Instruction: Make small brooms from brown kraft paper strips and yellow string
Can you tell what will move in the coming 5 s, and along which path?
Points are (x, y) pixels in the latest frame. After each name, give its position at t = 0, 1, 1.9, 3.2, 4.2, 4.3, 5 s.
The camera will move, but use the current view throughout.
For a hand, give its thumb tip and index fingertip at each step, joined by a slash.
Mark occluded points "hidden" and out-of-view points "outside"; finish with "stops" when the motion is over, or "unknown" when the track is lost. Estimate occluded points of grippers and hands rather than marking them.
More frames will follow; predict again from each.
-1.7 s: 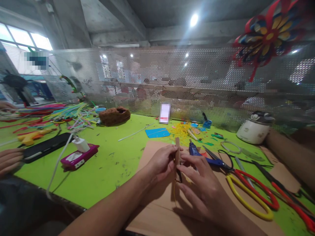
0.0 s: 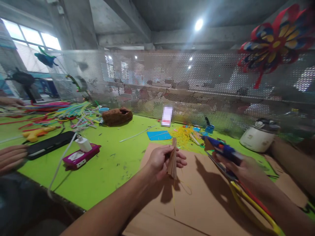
bundle of brown kraft paper strips: (173, 159) (176, 163) (176, 165) stops
blue hot glue gun: (224, 151) (210, 163) stops
yellow string: (174, 190) (174, 195) (174, 198) (175, 198) stops
left hand: (173, 148)/(180, 152) (178, 153)/(180, 154) (179, 154)/(180, 157) (178, 154)/(181, 158) (181, 157)/(181, 159) stops
right hand: (219, 158)/(215, 156) (211, 173)/(209, 186) (211, 174)/(214, 191) (213, 177)/(218, 196) (214, 172)/(217, 192) stops

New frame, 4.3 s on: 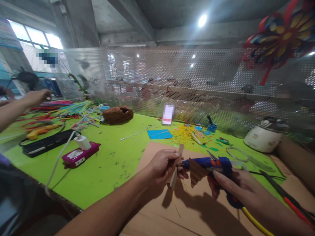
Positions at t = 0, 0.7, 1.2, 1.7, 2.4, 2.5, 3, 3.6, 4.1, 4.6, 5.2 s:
bundle of brown kraft paper strips: (176, 167) (176, 166) (175, 165) (175, 163) (175, 162) (175, 162) (175, 162) (175, 162) (174, 160) stops
blue hot glue gun: (213, 167) (213, 167) (209, 176) (209, 176) (210, 171) (210, 171) (211, 172) (210, 174) (208, 171) (210, 167) (214, 164)
left hand: (181, 157)/(181, 160) (180, 156)/(182, 159) (179, 155)/(181, 159) (177, 153)/(181, 156) (177, 153)/(181, 155) (176, 152)/(180, 156) (177, 153)/(181, 156) (177, 153)/(181, 156) (175, 150)/(180, 153) unknown
right hand: (213, 174)/(217, 196) (214, 174)/(219, 198) (211, 181)/(219, 206) (210, 181)/(218, 206) (213, 178)/(224, 205) (211, 178)/(221, 204) (213, 179)/(221, 205) (211, 179)/(217, 206) (209, 178)/(215, 206) (211, 175)/(212, 201) (215, 172)/(214, 194)

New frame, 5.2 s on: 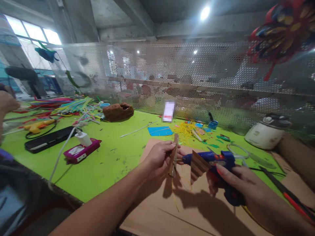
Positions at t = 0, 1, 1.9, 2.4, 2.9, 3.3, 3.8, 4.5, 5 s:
bundle of brown kraft paper strips: (173, 155) (176, 160) (171, 153) (177, 159) (179, 159) (180, 158) (179, 161) (184, 164) (181, 164)
blue hot glue gun: (215, 160) (218, 155) (198, 159) (202, 164) stops
yellow string: (174, 195) (174, 198) (174, 188) (176, 196) (175, 198) (174, 201) (171, 203) stops
left hand: (175, 146)/(179, 148) (182, 149)/(184, 153) (173, 142)/(177, 147) (180, 148)/(183, 154) (183, 148)/(185, 152) (181, 148)/(183, 149) (181, 150)/(183, 152) (187, 151)/(189, 154) (183, 152)/(185, 156)
right hand: (215, 168)/(213, 190) (218, 161)/(217, 180) (205, 167)/(197, 156) (192, 174)/(191, 178) (180, 173)/(189, 182) (180, 175)/(178, 171) (179, 178)/(177, 179) (184, 169)/(180, 175) (179, 178)/(177, 180)

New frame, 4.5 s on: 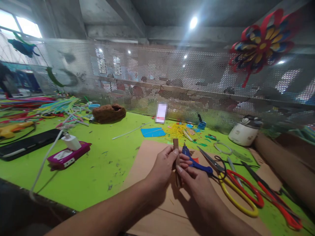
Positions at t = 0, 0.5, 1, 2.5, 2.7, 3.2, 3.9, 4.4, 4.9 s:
bundle of brown kraft paper strips: (177, 163) (174, 163) (174, 163) (175, 161) (173, 161) (172, 160) (181, 179) (173, 167) (165, 150)
yellow string: (167, 201) (167, 201) (167, 202) (167, 199) (166, 199) hidden hidden (168, 192) (163, 182)
left hand: (180, 150)/(182, 153) (176, 152)/(178, 155) (177, 151)/(179, 155) (182, 152)/(180, 156) (178, 152)/(178, 155) (176, 148)/(179, 151) (191, 164)/(199, 182) (182, 156)/(191, 161) (166, 136)/(174, 141)
right hand: (177, 168)/(173, 173) (173, 176)/(171, 178) (172, 181)/(172, 183) (175, 167)/(175, 184) (173, 170)/(172, 181) (181, 169)/(183, 184) (195, 169)/(191, 166) (212, 150)/(211, 151) (219, 147)/(215, 144)

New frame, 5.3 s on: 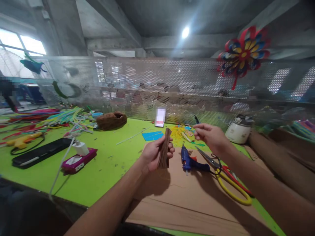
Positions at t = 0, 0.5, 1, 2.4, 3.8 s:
bundle of brown kraft paper strips: (165, 149) (166, 154) (175, 171) (156, 124) (163, 156)
yellow string: (182, 134) (175, 137) (181, 152) hidden (170, 136)
left hand: (166, 136)/(171, 140) (167, 139)/(173, 142) (181, 154)/(188, 163) (153, 120)/(158, 120) (166, 148)/(165, 150)
right hand: (192, 128)/(192, 128) (177, 135)/(179, 142) (181, 148)/(182, 153) (159, 194)/(153, 173) unknown

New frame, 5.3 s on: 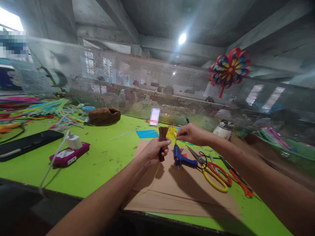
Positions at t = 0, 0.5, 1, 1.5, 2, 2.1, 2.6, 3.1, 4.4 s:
bundle of brown kraft paper strips: (162, 144) (164, 148) (164, 153) (164, 151) (164, 153) (164, 154) (165, 157) (167, 158) (169, 162)
yellow string: (157, 170) (158, 176) (159, 176) (159, 175) (158, 178) (158, 179) (157, 183) (157, 184) (156, 188)
left hand: (173, 143)/(169, 142) (174, 147)/(172, 148) (171, 152)/(171, 152) (172, 149)/(174, 148) (171, 151)/(173, 150) (171, 152)/(175, 152) (173, 154)/(176, 154) (174, 156)/(177, 158) (177, 162)/(179, 165)
right hand: (177, 140)/(178, 144) (169, 138)/(168, 140) (173, 139)/(170, 146) (178, 159)/(178, 162) (178, 158)/(177, 166) (181, 149)/(179, 156) (172, 146)/(175, 151) (176, 140)/(177, 146) (182, 143)/(183, 149)

